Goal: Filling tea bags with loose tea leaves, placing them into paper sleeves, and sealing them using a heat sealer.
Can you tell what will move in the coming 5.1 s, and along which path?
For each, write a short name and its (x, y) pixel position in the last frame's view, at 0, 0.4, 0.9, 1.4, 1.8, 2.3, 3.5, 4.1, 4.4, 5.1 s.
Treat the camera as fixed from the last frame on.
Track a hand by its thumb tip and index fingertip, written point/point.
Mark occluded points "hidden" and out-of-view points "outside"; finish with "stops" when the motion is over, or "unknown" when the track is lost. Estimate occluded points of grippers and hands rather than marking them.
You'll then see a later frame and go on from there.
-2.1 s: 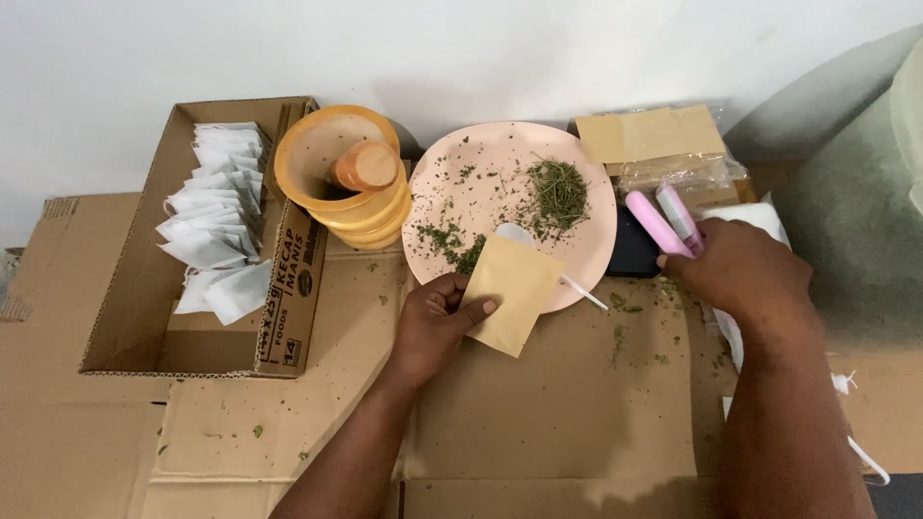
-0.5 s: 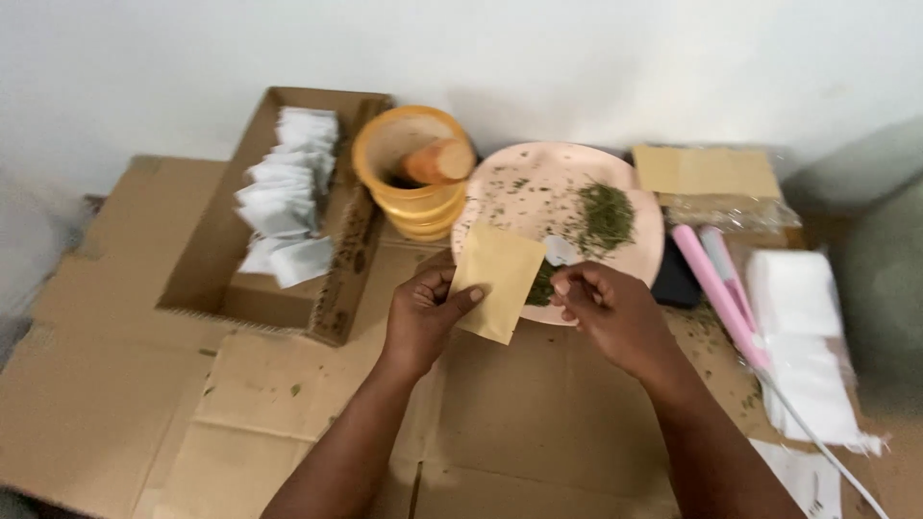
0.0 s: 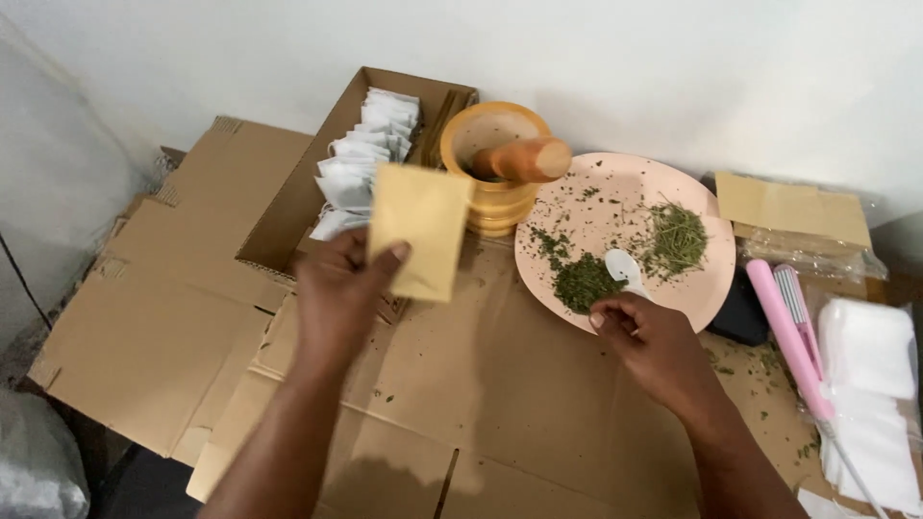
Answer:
brown paper sleeve: (418, 232) (369, 130) (425, 119) (446, 119) (456, 111) (450, 108) (449, 109) (444, 110) (435, 127) (435, 127)
left hand: (410, 243)/(395, 239) (355, 140)/(340, 150) (408, 129)/(401, 135) (441, 108)/(440, 130) (447, 104)/(446, 122) (440, 93)/(430, 105) (445, 100)/(435, 110) (431, 102)/(428, 108) (387, 106)/(387, 106) (334, 254)/(342, 220)
right hand: (605, 311)/(592, 302) (598, 318)/(594, 315) stops

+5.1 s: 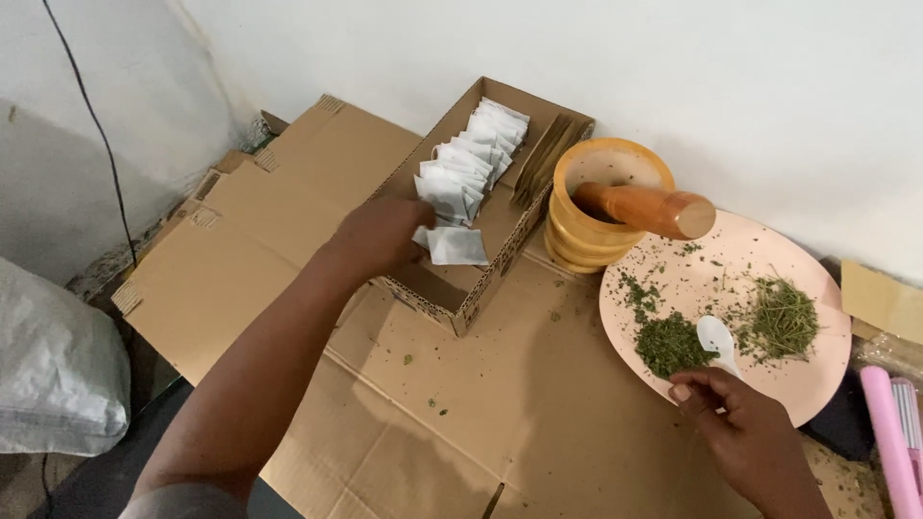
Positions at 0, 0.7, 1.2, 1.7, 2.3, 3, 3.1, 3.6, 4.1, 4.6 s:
white filled tea bag: (457, 247) (450, 236) (454, 238) (461, 231) (453, 219) (451, 219) (449, 219) (449, 215) (526, 243) outside
left hand: (416, 261)/(430, 228) (433, 227)/(432, 225) (426, 255)/(437, 230) (430, 236)/(433, 231) (414, 201)/(434, 174) (412, 203)/(423, 202) (408, 203)/(417, 206) (415, 197)/(424, 195) (432, 225)/(483, 207) (640, 344)/(667, 366)
right hand: (682, 389)/(672, 383) (681, 389)/(672, 383) (678, 389)/(671, 381) (680, 389)/(672, 381) (681, 391)/(672, 381) (680, 389)/(672, 382) (681, 388)/(671, 380) (681, 391)/(671, 381) (685, 389)/(672, 380) (685, 400)/(685, 367)

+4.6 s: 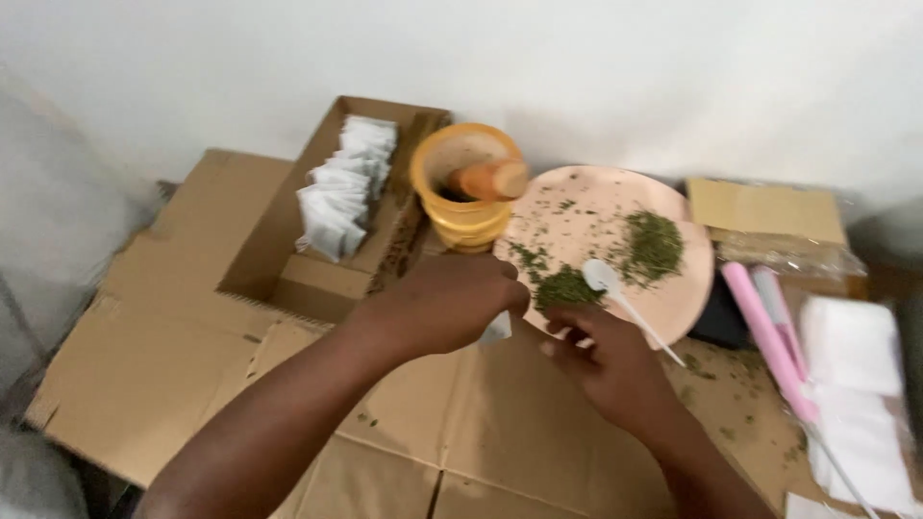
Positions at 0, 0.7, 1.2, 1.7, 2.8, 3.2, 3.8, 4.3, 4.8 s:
white filled tea bag: (496, 327) (580, 276) (571, 277) (587, 275) (582, 266) (576, 271) (572, 274) (567, 283) (567, 288)
left hand: (481, 307)/(513, 319) (566, 279)/(557, 223) (558, 293)/(562, 283) (559, 276)/(564, 251) (561, 267)/(568, 253) (568, 290)/(569, 276) (569, 287)/(570, 278) (563, 290)/(566, 271) (568, 294)/(566, 271)
right hand: (545, 343)/(543, 314) (594, 298)/(587, 292) (586, 294)/(588, 280) (610, 284)/(608, 279) (609, 274)/(602, 278) (605, 274)/(605, 267) (610, 272)/(612, 254) (597, 282)/(599, 272) (590, 288)/(590, 276)

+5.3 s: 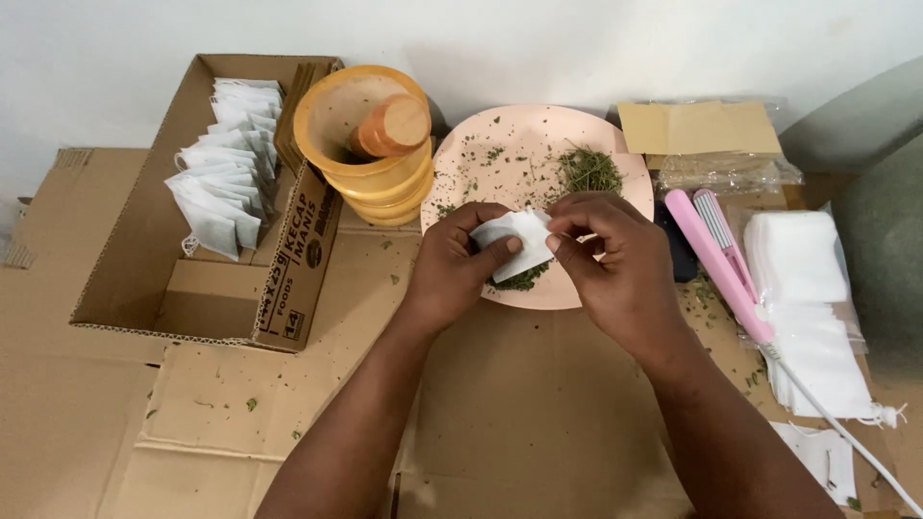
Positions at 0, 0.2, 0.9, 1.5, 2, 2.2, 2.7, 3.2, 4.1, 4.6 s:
white filled tea bag: (515, 244) (522, 238) (533, 220) (533, 220) (534, 222) (533, 222) (533, 225) (530, 226) (523, 250) (527, 238)
left hand: (512, 237)/(508, 218) (515, 241)/(510, 220) (518, 244)/(502, 197) (507, 235)/(498, 216) (512, 237)/(507, 215) (510, 237)/(506, 209) (511, 243)/(508, 212) (508, 236)/(503, 217) (507, 227)/(508, 227) (528, 247)/(526, 234)
right hand: (551, 234)/(551, 227) (552, 236)/(554, 217) (571, 220)/(584, 190) (567, 225)/(575, 202) (549, 233)/(562, 208) (553, 234)/(561, 219) (542, 237)/(549, 223) (546, 229)/(549, 218) (541, 234)/(547, 208) (553, 224)/(561, 204)

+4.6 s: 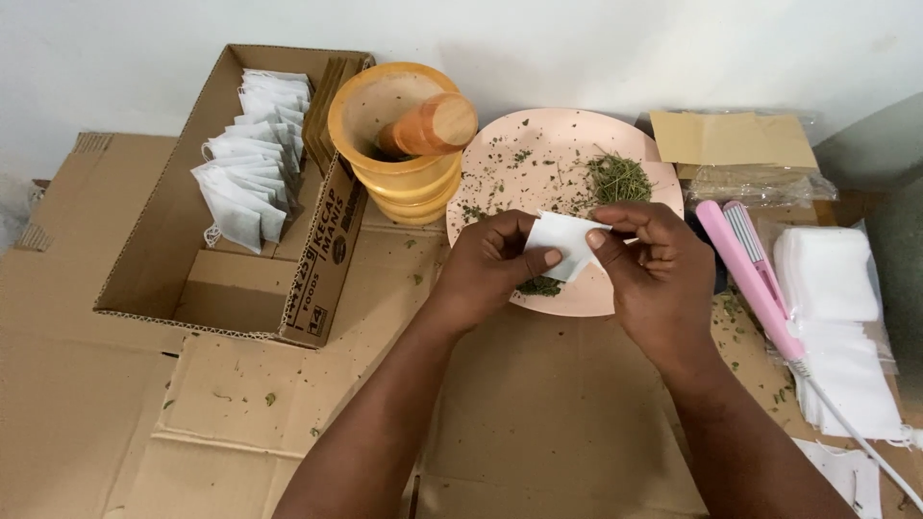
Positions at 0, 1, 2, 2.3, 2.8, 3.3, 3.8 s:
white filled tea bag: (564, 244) (543, 267) (532, 231) (520, 216) (535, 217) (571, 239) (573, 239)
left hand: (564, 253)/(561, 240) (522, 240)/(546, 203) (518, 229)/(517, 224) (506, 214)/(505, 205) (521, 215)/(523, 204) (540, 231)/(554, 227) (562, 251)/(567, 235)
right hand: (592, 230)/(601, 210) (566, 272)/(556, 269) (580, 250)/(584, 221) (614, 231)/(606, 211) (580, 243)/(584, 218) (601, 229)/(601, 229) (605, 226)/(601, 227)

